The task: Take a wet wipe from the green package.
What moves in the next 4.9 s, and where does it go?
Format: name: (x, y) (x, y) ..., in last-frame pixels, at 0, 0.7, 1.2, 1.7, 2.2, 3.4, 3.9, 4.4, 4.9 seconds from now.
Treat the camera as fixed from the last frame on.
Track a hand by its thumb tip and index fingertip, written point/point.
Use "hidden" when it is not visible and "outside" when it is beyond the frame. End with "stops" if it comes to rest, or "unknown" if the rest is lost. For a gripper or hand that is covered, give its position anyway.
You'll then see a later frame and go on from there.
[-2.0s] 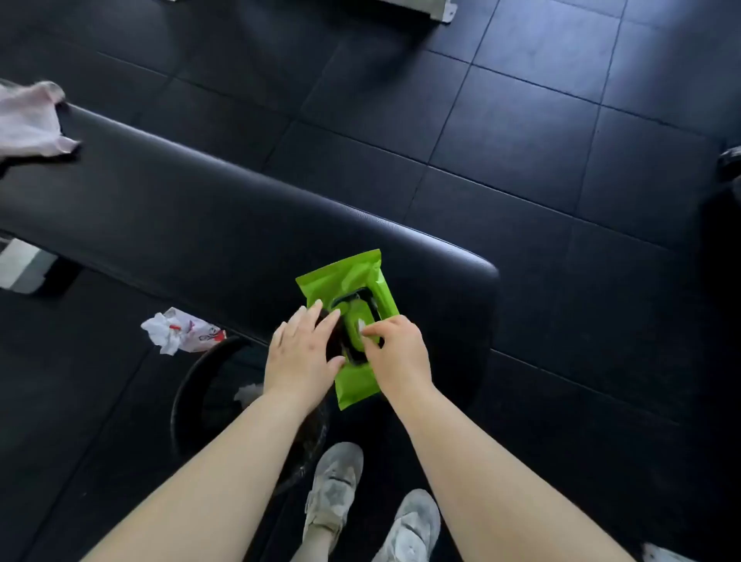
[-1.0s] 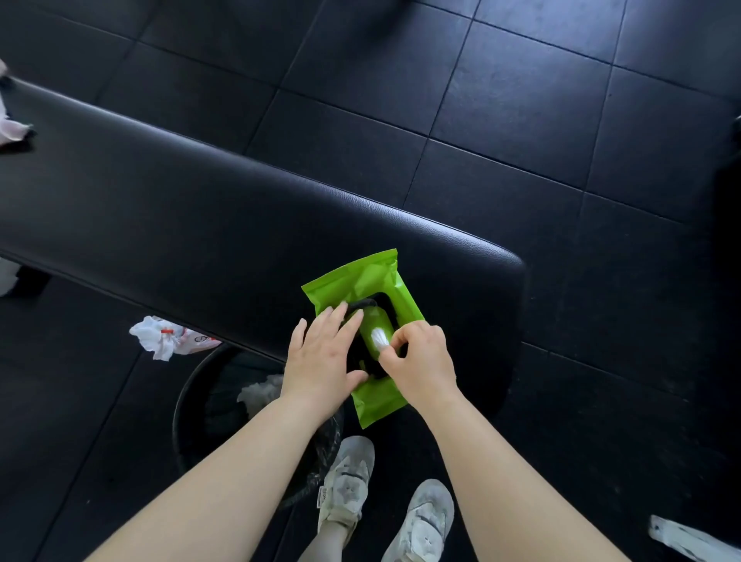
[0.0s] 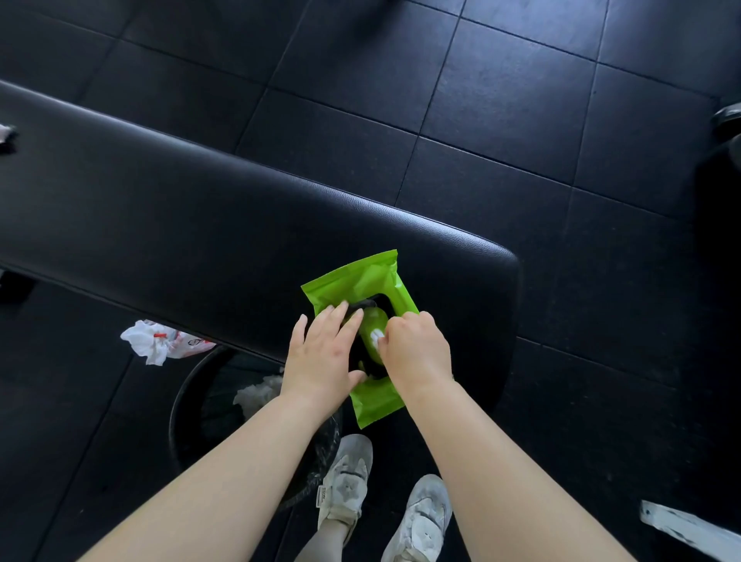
green wet wipe package: (368, 334) (376, 338) (377, 339) (378, 335) (380, 335) (395, 335) stops
white wet wipe: (377, 337) (398, 347) (397, 344) (410, 338) (403, 335) (421, 339) (454, 333) (412, 337) (381, 345)
left hand: (370, 356)/(359, 291) (370, 358)/(365, 294) (388, 366)/(374, 303) (385, 360)/(374, 301) (395, 319)/(392, 299) (402, 355)/(378, 273) (370, 345)/(397, 306) (386, 349)/(391, 358) (364, 304)/(364, 301)
right hand: (381, 323)/(388, 324) (415, 351)/(410, 347) (412, 328)/(408, 333) (437, 342)/(429, 341) (407, 345)/(407, 349) (441, 337)/(433, 336) (471, 317)/(466, 325) (429, 339)/(433, 307) (385, 339)/(390, 347)

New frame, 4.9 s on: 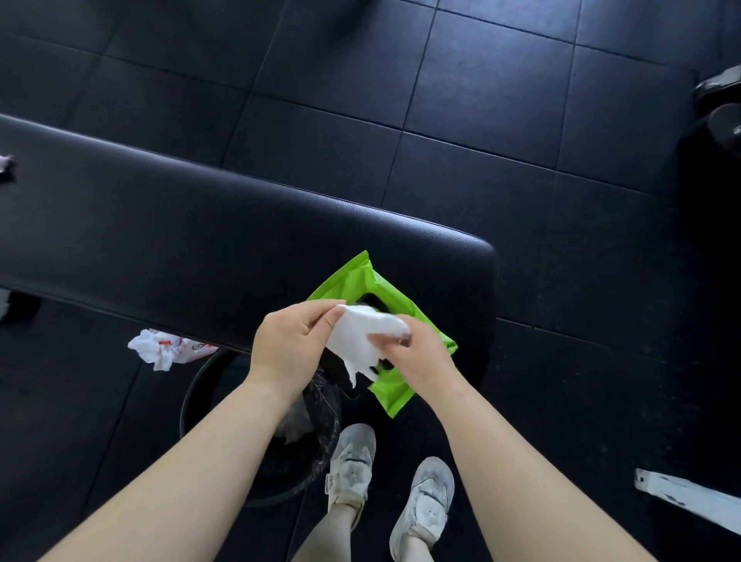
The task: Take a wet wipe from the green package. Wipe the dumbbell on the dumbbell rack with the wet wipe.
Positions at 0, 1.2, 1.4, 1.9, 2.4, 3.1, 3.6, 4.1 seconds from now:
white wet wipe: (362, 337) (506, 364) (579, 377) outside hidden hidden hidden hidden
white wet wipe: hidden (397, 336) (406, 343) outside hidden hidden hidden hidden
left hand: (344, 301)/(345, 299) (388, 356)/(391, 322) (395, 356)/(397, 324) unknown
right hand: (367, 332)/(372, 339) (515, 342)/(506, 339) (591, 354)/(577, 356) unknown

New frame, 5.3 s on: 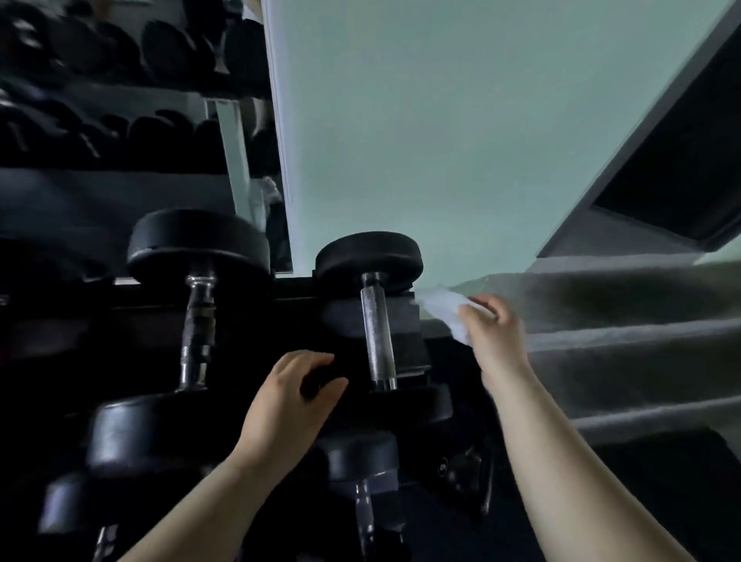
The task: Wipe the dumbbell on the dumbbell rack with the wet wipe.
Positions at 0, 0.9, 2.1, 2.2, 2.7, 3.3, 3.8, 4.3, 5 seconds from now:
white wet wipe: (452, 312) (388, 287) (368, 343) (372, 369) (408, 305) (378, 310) (403, 331) (390, 346) (285, 323)
left hand: (341, 378)/(336, 355) (393, 405)/(363, 396) (375, 413)/(353, 401) (374, 411)/(352, 392) (375, 409)/(350, 386) (374, 411)/(348, 387) (374, 410)/(353, 397) (375, 412)/(354, 398) (155, 415)/(148, 391)
right hand: (462, 306)/(458, 298) (385, 288)/(375, 282) (373, 346)/(354, 352) (381, 368)/(356, 382) (407, 303)/(394, 301) (377, 313)/(361, 309) (394, 338)/(392, 333) (382, 357)/(378, 362) (302, 301)/(285, 296)

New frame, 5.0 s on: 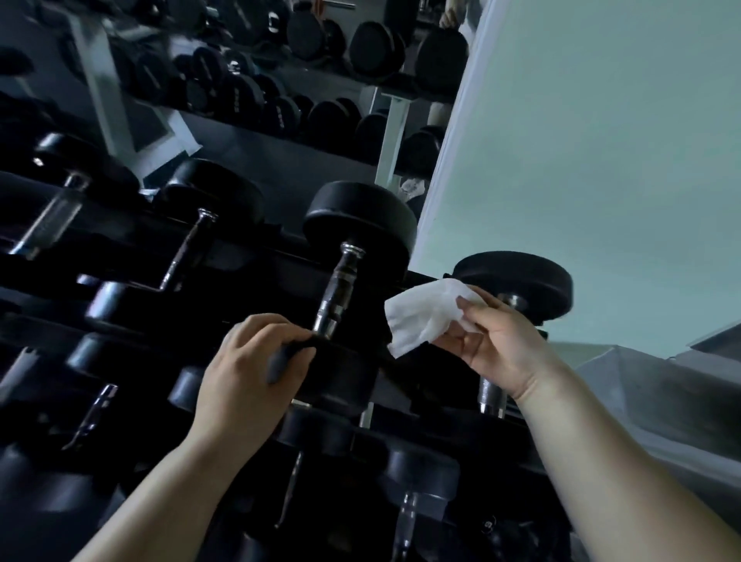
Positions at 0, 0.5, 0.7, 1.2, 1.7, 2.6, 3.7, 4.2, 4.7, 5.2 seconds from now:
white wet wipe: (426, 313) (368, 258) (351, 268) (342, 261) (332, 272) (376, 268) (310, 300) (308, 300) (310, 307) (323, 282)
left hand: (312, 347)/(309, 326) (290, 351)/(287, 323) (291, 351)/(287, 323) (293, 351)/(288, 322) (291, 352)/(282, 318) (292, 352)/(284, 323) stops
right hand: (447, 299)/(436, 288) (376, 255)/(366, 247) (340, 265)/(337, 258) (340, 256)/(337, 253) (335, 272)/(327, 271) (378, 266)/(370, 259) (314, 321)/(309, 327) (326, 308)/(326, 320) (343, 312)/(325, 316) (331, 275)/(326, 274)

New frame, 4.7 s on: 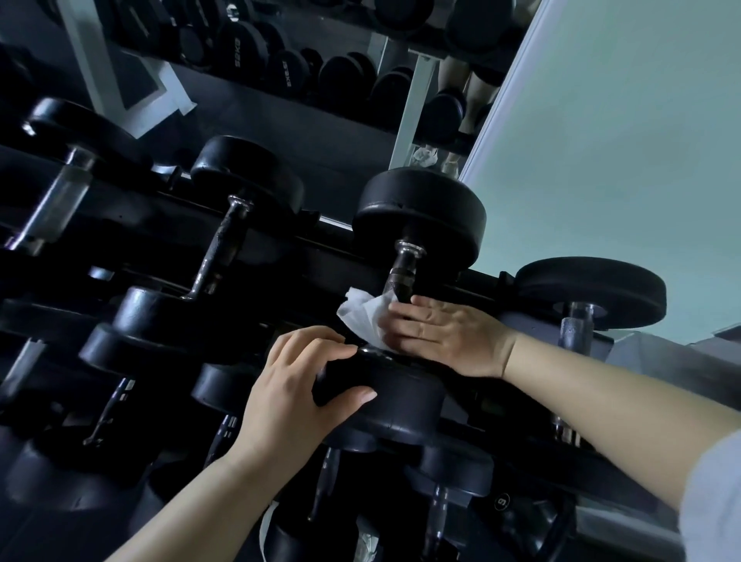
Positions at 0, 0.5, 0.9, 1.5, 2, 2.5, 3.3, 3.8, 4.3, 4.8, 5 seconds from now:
white wet wipe: (368, 316) (381, 287) (383, 286) (383, 283) (377, 300) (388, 278) (417, 272) (412, 321) (414, 324) (372, 323) (373, 307)
right hand: (408, 324)/(384, 325) (393, 282)/(381, 276) (389, 293)/(384, 282) (382, 260)/(390, 256) (394, 287)/(383, 283) (409, 282)/(396, 276) (415, 281)/(412, 282) (398, 314)/(410, 321) (403, 321)/(399, 329) (400, 305)/(381, 310) (393, 291)/(381, 302)

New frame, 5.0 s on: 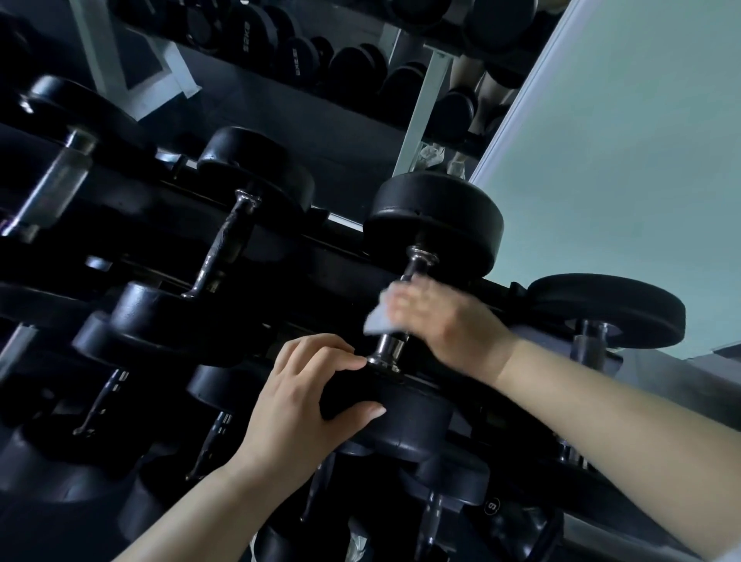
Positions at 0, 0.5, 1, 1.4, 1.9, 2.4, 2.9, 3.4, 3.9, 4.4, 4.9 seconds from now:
white wet wipe: (382, 315) (380, 333) (399, 271) (285, 278) (231, 247) (225, 228) (230, 202) (216, 203) (193, 257) (252, 219) (255, 234)
left hand: (390, 397)/(367, 359) (388, 395)/(366, 359) (328, 394)/(327, 363) (135, 299)/(152, 284) (128, 302)/(142, 275) (135, 302)/(145, 276) (134, 301)/(145, 276) (130, 301)/(144, 274) (129, 303)/(145, 273) stops
right hand: (405, 301)/(390, 310) (409, 316)/(388, 321) (417, 282)/(393, 274) (302, 248)/(269, 257) (241, 231)/(233, 229) (214, 238)/(226, 237) (228, 210)/(234, 209) (216, 207)/(222, 219) (199, 258)/(201, 270) (253, 219)/(255, 211) (258, 225)/(249, 220)

